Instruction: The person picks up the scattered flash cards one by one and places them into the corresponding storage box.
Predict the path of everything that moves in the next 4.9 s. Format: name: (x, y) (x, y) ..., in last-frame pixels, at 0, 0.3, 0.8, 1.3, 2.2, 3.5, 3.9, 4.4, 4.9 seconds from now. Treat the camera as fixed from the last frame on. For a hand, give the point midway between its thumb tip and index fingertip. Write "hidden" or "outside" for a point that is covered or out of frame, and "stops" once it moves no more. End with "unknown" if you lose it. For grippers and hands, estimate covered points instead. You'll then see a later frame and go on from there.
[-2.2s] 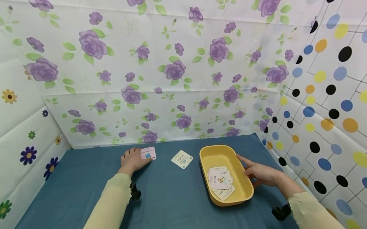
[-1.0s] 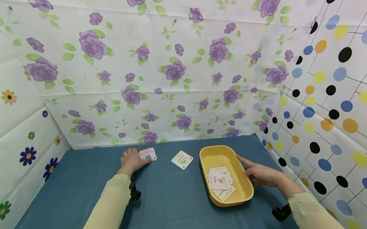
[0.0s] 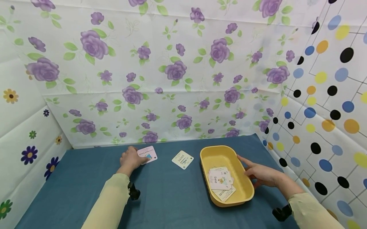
pink flash card with a blue book picture: (147, 155) (147, 155) (146, 154) (145, 153) (144, 151) (146, 146) (146, 145) (148, 143) (151, 143)
left hand: (141, 153) (141, 154) (137, 150) (136, 150) (134, 148) (136, 143) (136, 143) (137, 141) (140, 141)

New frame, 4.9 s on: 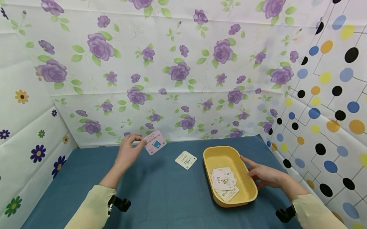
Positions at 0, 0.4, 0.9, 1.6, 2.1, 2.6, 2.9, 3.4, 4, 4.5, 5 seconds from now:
pink flash card with a blue book picture: (154, 142) (158, 141) (166, 142) (179, 145) (189, 147) (198, 149) (203, 150) (210, 151) (219, 155) (225, 163) (227, 169)
left hand: (144, 140) (147, 139) (155, 140) (169, 142) (178, 144) (187, 146) (192, 147) (199, 148) (208, 151) (214, 157) (218, 161)

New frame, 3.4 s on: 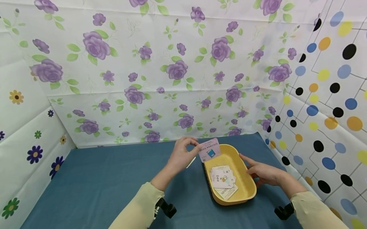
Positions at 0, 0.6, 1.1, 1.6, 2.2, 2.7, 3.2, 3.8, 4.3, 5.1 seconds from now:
pink flash card with a blue book picture: (209, 150) (217, 153) (224, 162) (226, 167) (223, 171) (221, 170) (217, 172) stops
left hand: (198, 147) (207, 149) (213, 156) (216, 160) (215, 163) (213, 162) (213, 155) (213, 153) (210, 149) (200, 148)

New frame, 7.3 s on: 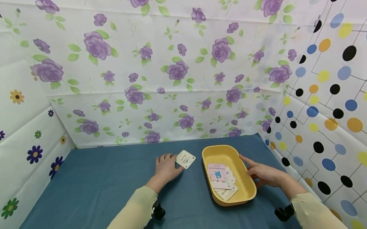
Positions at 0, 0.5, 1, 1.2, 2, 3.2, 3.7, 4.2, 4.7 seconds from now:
left hand: (178, 160) (179, 160) (180, 160) (180, 160) (180, 160) (174, 154) (173, 155) (172, 155) (170, 154)

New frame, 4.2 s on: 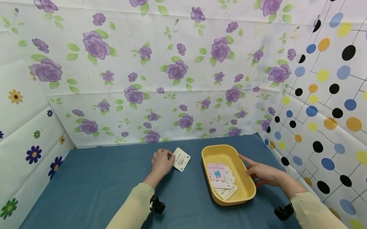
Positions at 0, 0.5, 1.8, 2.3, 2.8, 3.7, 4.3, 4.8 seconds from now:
cream flash card with dark lettering: (181, 160) (178, 159) (177, 154) (178, 153) (180, 154) (187, 154) (191, 153) (196, 154)
left hand: (171, 155) (169, 154) (168, 151) (169, 150) (171, 151) (178, 151) (182, 150) (187, 151)

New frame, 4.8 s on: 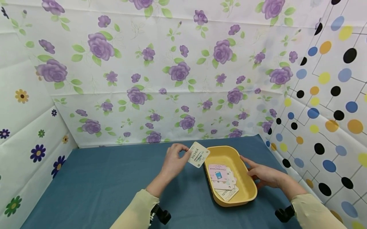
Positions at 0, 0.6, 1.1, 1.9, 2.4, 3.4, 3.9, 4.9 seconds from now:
cream flash card with dark lettering: (198, 155) (204, 156) (209, 156) (217, 158) (220, 163) (223, 168) (223, 169) (224, 172)
left hand: (188, 151) (195, 152) (199, 152) (207, 153) (210, 156) (215, 160) (216, 162) (218, 164)

